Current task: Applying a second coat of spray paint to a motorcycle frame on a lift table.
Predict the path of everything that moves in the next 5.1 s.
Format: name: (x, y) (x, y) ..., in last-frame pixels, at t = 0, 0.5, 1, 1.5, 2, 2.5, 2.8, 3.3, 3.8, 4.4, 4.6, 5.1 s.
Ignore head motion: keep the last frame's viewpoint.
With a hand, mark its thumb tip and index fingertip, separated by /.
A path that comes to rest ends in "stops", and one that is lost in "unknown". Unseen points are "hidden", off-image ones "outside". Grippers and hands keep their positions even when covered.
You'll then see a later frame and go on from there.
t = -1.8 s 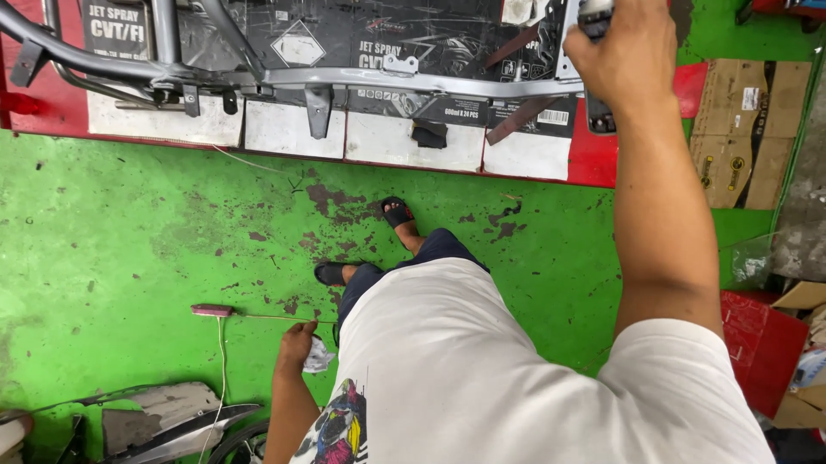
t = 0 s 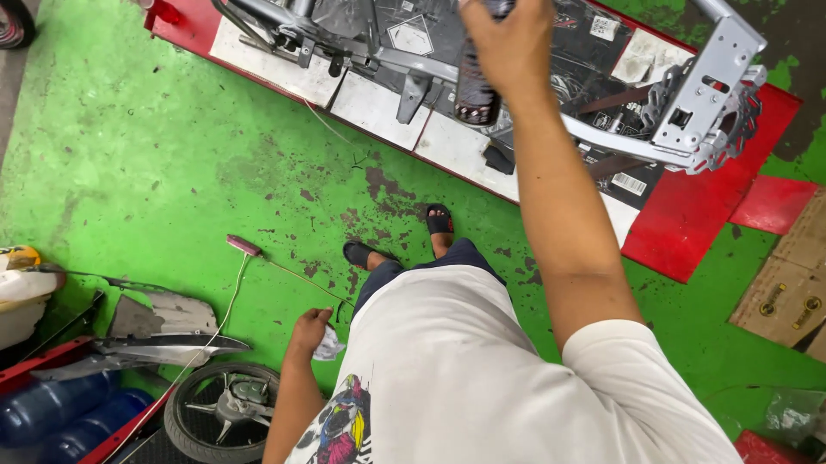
black spray paint can: hidden (455, 59) (445, 69) (434, 79) (413, 120) (412, 156) (394, 134) (308, 145) (313, 137) (272, 129) (245, 128) (252, 120)
crumpled white rag: (327, 343) (331, 369) (330, 367) (332, 370) (306, 379) (285, 372) (297, 367) (251, 386) (168, 381) (96, 317) (72, 298) outside
left hand: (330, 309)/(333, 319) (334, 332)/(331, 339) (332, 329)/(334, 339) (334, 334)/(336, 344) (308, 343)/(309, 352) (285, 336)/(288, 343) (297, 332)/(301, 343) (251, 351)/(256, 359) (168, 344)/(174, 353) (108, 281)/(115, 291) (93, 267)/(99, 274) (18, 211)/(23, 225)

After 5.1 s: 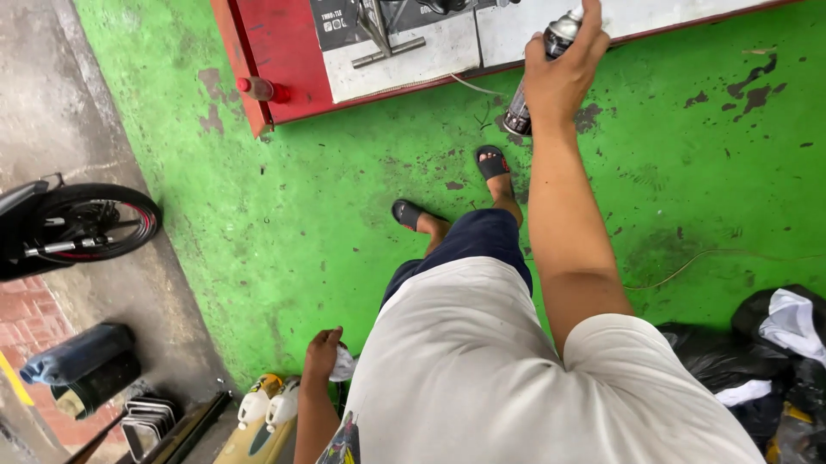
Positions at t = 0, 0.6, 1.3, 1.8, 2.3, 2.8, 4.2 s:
black spray paint can: (539, 75) (446, 101) (412, 107) (416, 101) (399, 115) (330, 48) (453, 102)
crumpled white rag: (342, 363) (320, 362) (317, 360) (321, 365) (332, 364) (344, 372) (325, 374)
left hand: (338, 329)/(344, 339) (320, 328)/(325, 335) (316, 325)/(321, 332) (323, 330)/(328, 339) (331, 330)/(336, 338) (335, 338)/(340, 343) (322, 341)/(327, 348)
right hand: (542, 41)/(588, 1) (431, 87)/(439, 43) (396, 98)/(407, 57) (397, 82)/(414, 42) (381, 106)/(383, 66) (310, 32)/outside (441, 79)/(459, 43)

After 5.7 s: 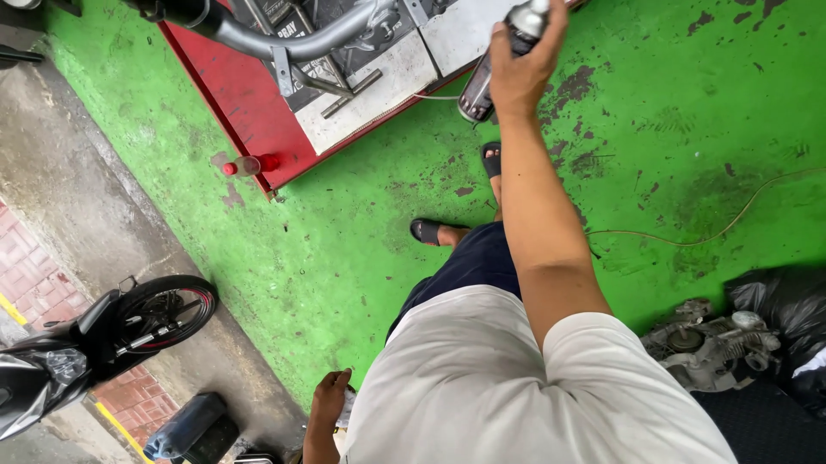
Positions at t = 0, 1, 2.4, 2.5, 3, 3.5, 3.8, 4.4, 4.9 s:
black spray paint can: (501, 62) (487, 61) outside outside outside (455, 41) (417, 70) outside outside
crumpled white rag: (346, 407) (373, 384) (361, 387) (359, 388) (338, 359) (400, 377) (433, 373) (479, 378) (472, 383)
left hand: (346, 370)/(352, 380) (372, 347)/(377, 354) (349, 360)/(363, 364) (349, 360)/(362, 363) (324, 330)/(336, 334) (387, 343)/(395, 347) (416, 336)/(425, 342) (453, 346)/(462, 351) (449, 351)/(456, 357)
right hand: (499, 29)/outside (471, 37)/outside outside outside outside (431, 27)/outside (395, 70)/(381, 12) outside outside

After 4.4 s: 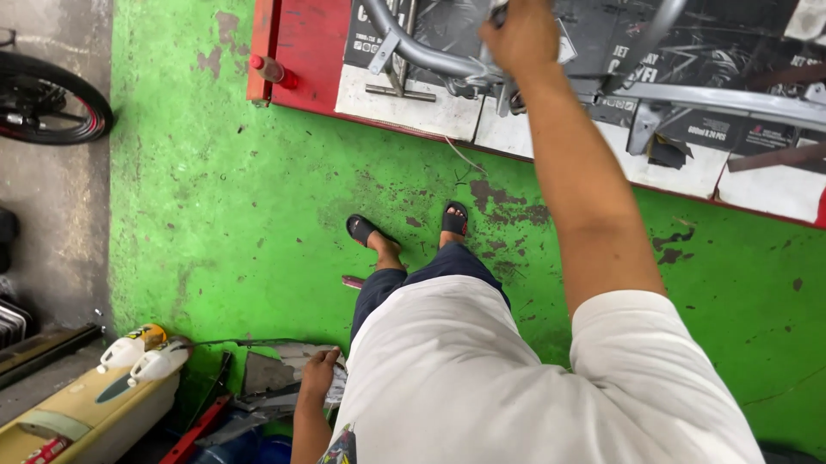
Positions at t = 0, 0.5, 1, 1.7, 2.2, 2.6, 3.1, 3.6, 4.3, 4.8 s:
black spray paint can: (506, 39) (493, 27) (448, 32) (465, 36) (447, 44) (447, 39) (434, 83) (440, 29) (404, 98) hidden
crumpled white rag: (337, 384) (329, 384) (329, 375) (326, 378) (329, 382) (330, 382) (334, 388) (335, 386) (332, 384) (303, 354)
left hand: (336, 348)/(338, 354) (329, 350)/(329, 356) (332, 339)/(334, 347) (329, 342)/(332, 354) (334, 346)/(337, 358) (335, 345)/(336, 354) (339, 352)/(340, 360) (340, 352)/(337, 356) (338, 348)/(331, 350) (308, 320)/(308, 325)
right hand: (489, 23)/(505, 4) outside (427, 15)/outside (449, 14)/outside (422, 29)/outside (419, 26)/outside (414, 74)/(422, 28) (395, 14)/outside (383, 84)/(389, 39) unknown

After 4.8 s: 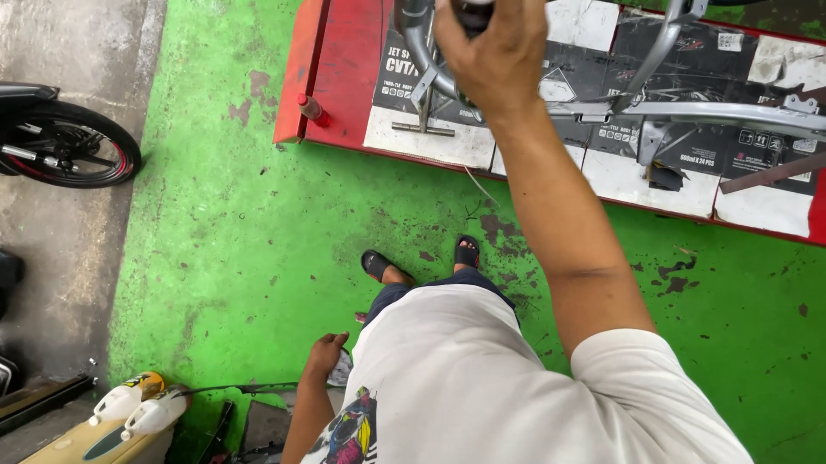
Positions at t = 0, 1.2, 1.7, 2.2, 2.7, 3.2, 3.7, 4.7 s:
black spray paint can: hidden (397, 108) (399, 127) (418, 100) (455, 128) (495, 60) (514, 101) (512, 37)
crumpled white rag: (339, 369) (289, 371) (285, 361) (292, 359) (399, 380) (446, 411) (447, 402) (456, 411)
left hand: (345, 332)/(343, 340) (296, 334)/(296, 343) (292, 326)/(293, 334) (296, 325)/(296, 331) (395, 343)/(391, 352) (434, 371)/(437, 384) (438, 363)/(441, 377) (449, 372)/(451, 385)

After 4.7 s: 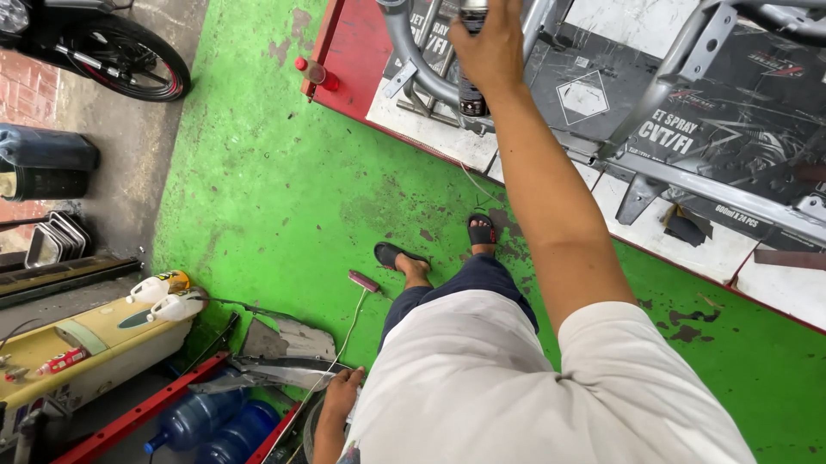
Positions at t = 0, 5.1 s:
black spray paint can: (472, 54) (321, 123)
crumpled white rag: (356, 405) (336, 391)
left hand: (361, 369)/(363, 379) (336, 363)/(341, 367)
right hand: (457, 23)/outside (298, 55)/(246, 38)

